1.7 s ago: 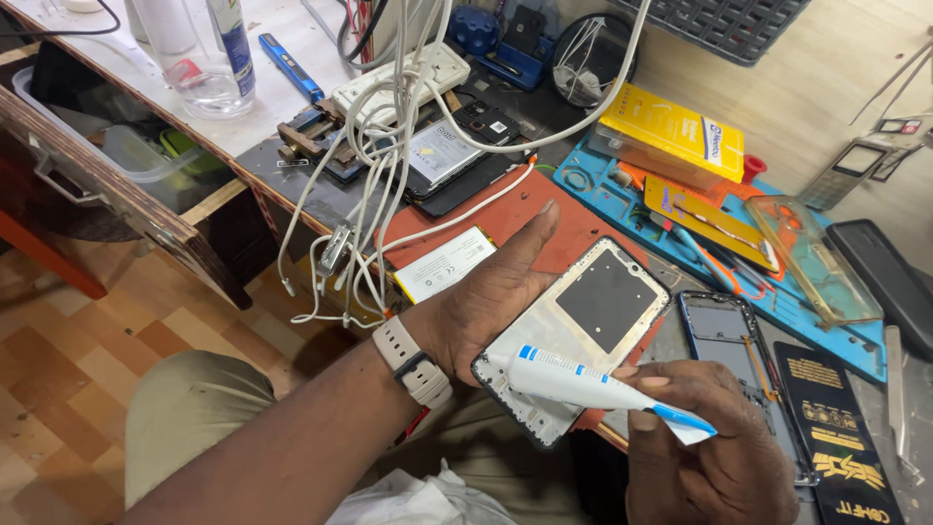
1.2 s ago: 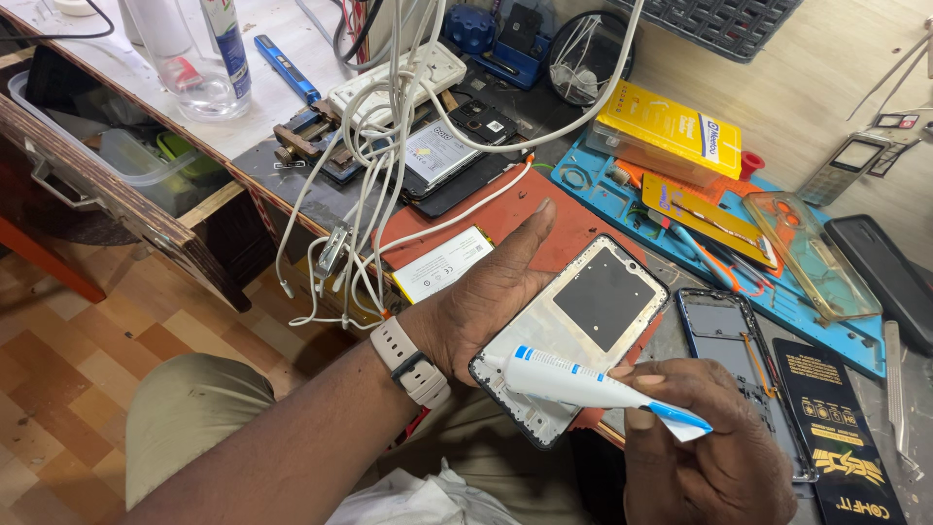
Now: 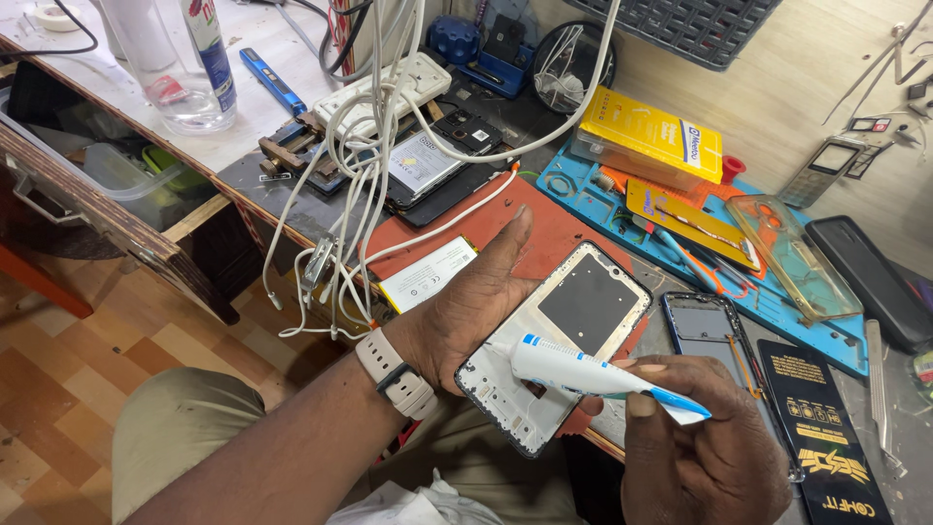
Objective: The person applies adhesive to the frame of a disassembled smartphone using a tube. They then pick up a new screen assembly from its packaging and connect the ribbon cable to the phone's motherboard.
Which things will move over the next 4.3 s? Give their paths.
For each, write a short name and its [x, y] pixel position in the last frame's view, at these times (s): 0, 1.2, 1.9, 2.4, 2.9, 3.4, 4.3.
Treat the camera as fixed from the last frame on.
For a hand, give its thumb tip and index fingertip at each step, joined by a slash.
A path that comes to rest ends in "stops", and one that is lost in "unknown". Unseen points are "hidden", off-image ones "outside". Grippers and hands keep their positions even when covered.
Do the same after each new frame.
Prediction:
silver smartphone frame with black patch: [554, 338] [545, 363] [547, 356] [548, 355] stops
white and blue adhesive tube: [592, 376] [611, 357] [621, 344] [629, 338] [636, 331] [642, 323] [664, 311]
right hand: [637, 381]/[656, 365] [659, 371]/[678, 356] [669, 359]/[683, 347] [680, 357]/[694, 344] [684, 353]/[704, 338] [688, 348]/[709, 332] [704, 341]/[730, 322]

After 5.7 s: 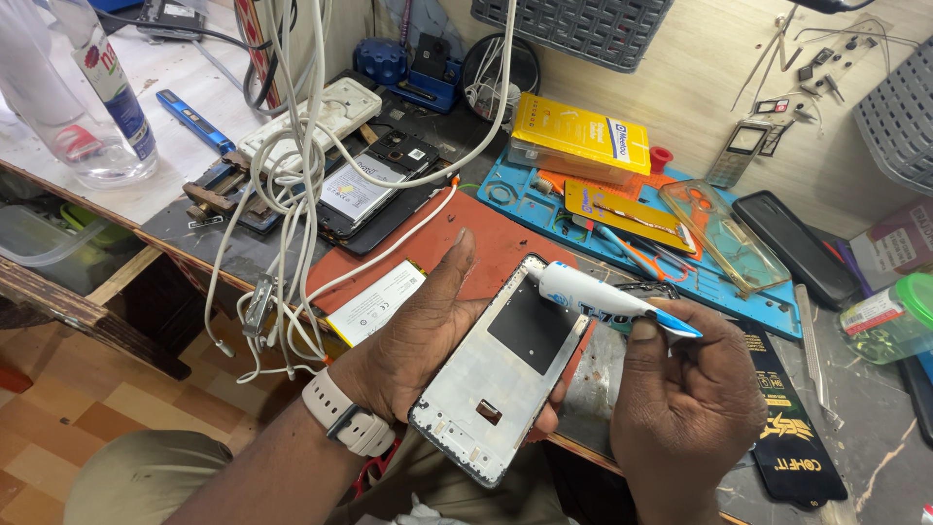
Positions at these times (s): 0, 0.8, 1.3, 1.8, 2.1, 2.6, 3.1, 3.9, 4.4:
white and blue adhesive tube: [604, 300] [610, 290] [614, 293] [622, 297] [618, 299] [618, 299] [613, 300] [580, 344] [573, 337]
right hand: [643, 323]/[661, 304] [646, 316]/[666, 299] [650, 319]/[670, 302] [657, 323]/[678, 306] [653, 324]/[673, 307] [655, 326]/[672, 310] [650, 326]/[667, 309] [625, 369]/[643, 339] [613, 356]/[624, 337]

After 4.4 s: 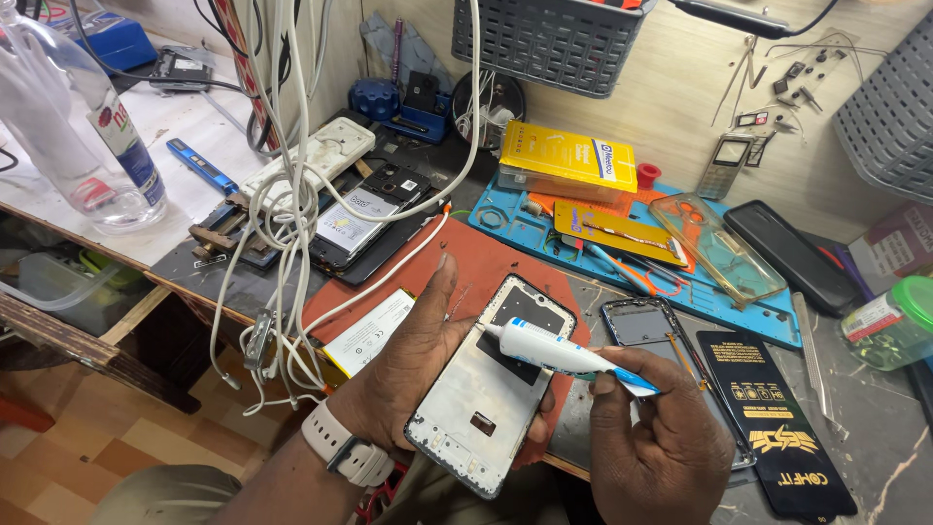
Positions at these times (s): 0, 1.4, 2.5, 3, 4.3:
white and blue adhesive tube: [564, 356] [552, 374] [538, 399] [531, 407] [508, 443]
left hand: [434, 253]/[563, 348] [433, 255]/[554, 337] [433, 257]/[548, 336] [433, 257]/[546, 334] [431, 255]/[548, 341]
right hand: [604, 374]/[614, 354] [597, 389]/[607, 367] [577, 405]/[590, 385] [575, 412]/[586, 392] [558, 450]/[567, 426]

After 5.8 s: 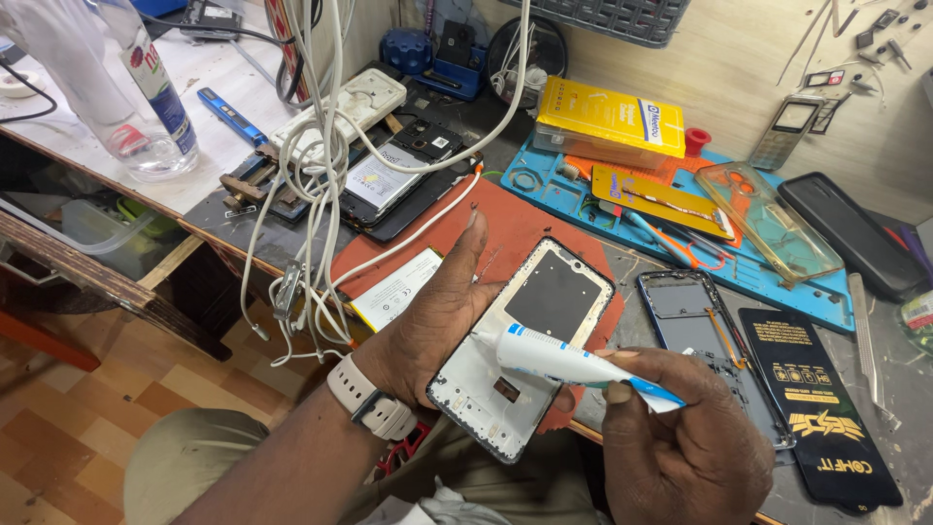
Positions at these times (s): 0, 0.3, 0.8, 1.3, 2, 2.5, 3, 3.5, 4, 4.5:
silver smartphone frame with black patch: [522, 335] [514, 361] [517, 355] stops
white and blue adhesive tube: [571, 365] [582, 351] [598, 326] [612, 307] [623, 281] [630, 285] [739, 302] [685, 319] [683, 321] [690, 330]
left hand: [461, 214]/[585, 302] [460, 219]/[584, 309] [461, 215]/[592, 327] [462, 217]/[589, 312] [462, 218]/[591, 315] [462, 220]/[590, 320] [478, 226]/[588, 316] [478, 227]/[600, 305] [477, 225]/[607, 310] [476, 223]/[595, 319]
right hand: [620, 375]/[630, 353] [631, 362]/[639, 345] [643, 344]/[654, 328] [656, 330]/[671, 308] [658, 314]/[680, 293] [667, 317]/[688, 294] [780, 354]/[837, 329] [729, 348]/[755, 326] [732, 350]/[759, 327] [738, 355]/[764, 333]

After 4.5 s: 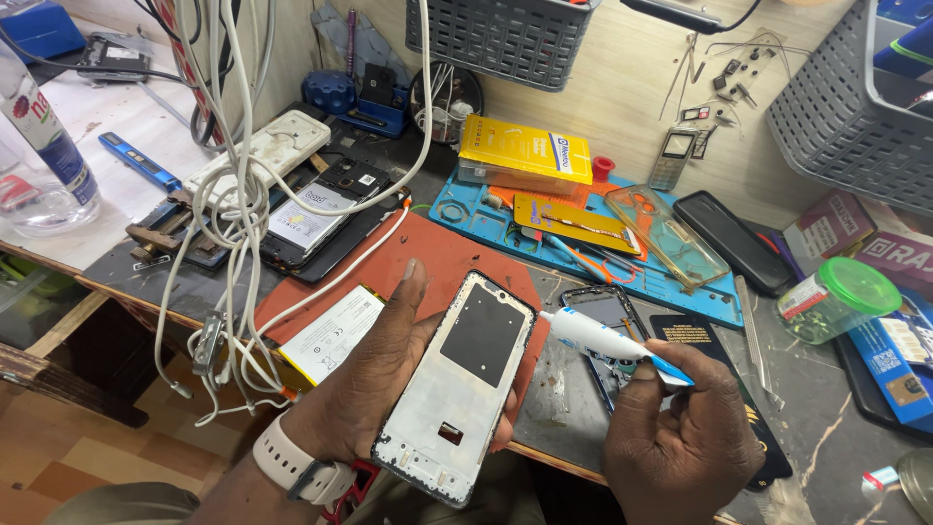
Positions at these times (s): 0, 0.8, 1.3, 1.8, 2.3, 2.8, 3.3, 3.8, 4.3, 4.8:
silver smartphone frame with black patch: [455, 388] [460, 341] [466, 351] [465, 348] [464, 344] [463, 341] [464, 339] stops
white and blue adhesive tube: [608, 343] [603, 312] [591, 314] [590, 326] [588, 335] [584, 345] [582, 354] [578, 359] [578, 369] [578, 380]
left hand: [400, 259]/[522, 341] [420, 290]/[487, 297] [443, 295]/[497, 289] [442, 290]/[502, 292] [438, 287]/[497, 296] [438, 282]/[497, 307] [436, 283]/[504, 323] [435, 283]/[496, 313] [434, 281]/[491, 297] [431, 280]/[493, 291]
right hand: [650, 362]/[668, 340] [636, 351]/[655, 322] [624, 350]/[639, 325] [625, 354]/[640, 332] [623, 359]/[638, 339] [624, 366]/[635, 347] [622, 373]/[630, 356] [621, 381]/[625, 358] [626, 387]/[627, 364] [629, 399]/[627, 373]

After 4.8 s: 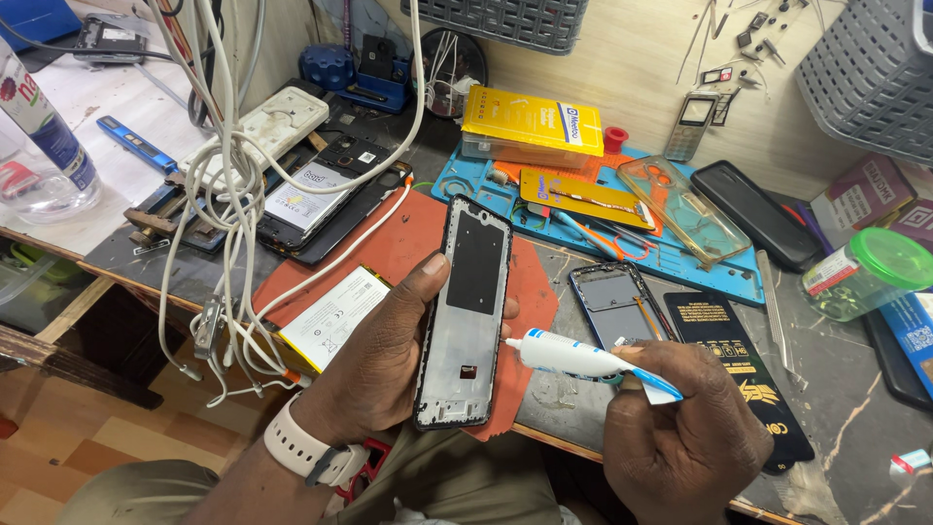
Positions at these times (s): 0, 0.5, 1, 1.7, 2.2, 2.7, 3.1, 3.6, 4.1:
white and blue adhesive tube: [586, 360] [586, 366] [587, 376] [584, 388] [583, 391] [582, 400] [578, 407] [575, 412] [573, 417]
right hand: [640, 379]/[637, 353] [637, 381]/[634, 354] [641, 389]/[635, 365] [641, 391]/[634, 368] [644, 397]/[635, 372] [638, 398]/[630, 374] [638, 400]/[628, 381] [636, 403]/[624, 382] [637, 410]/[622, 388]

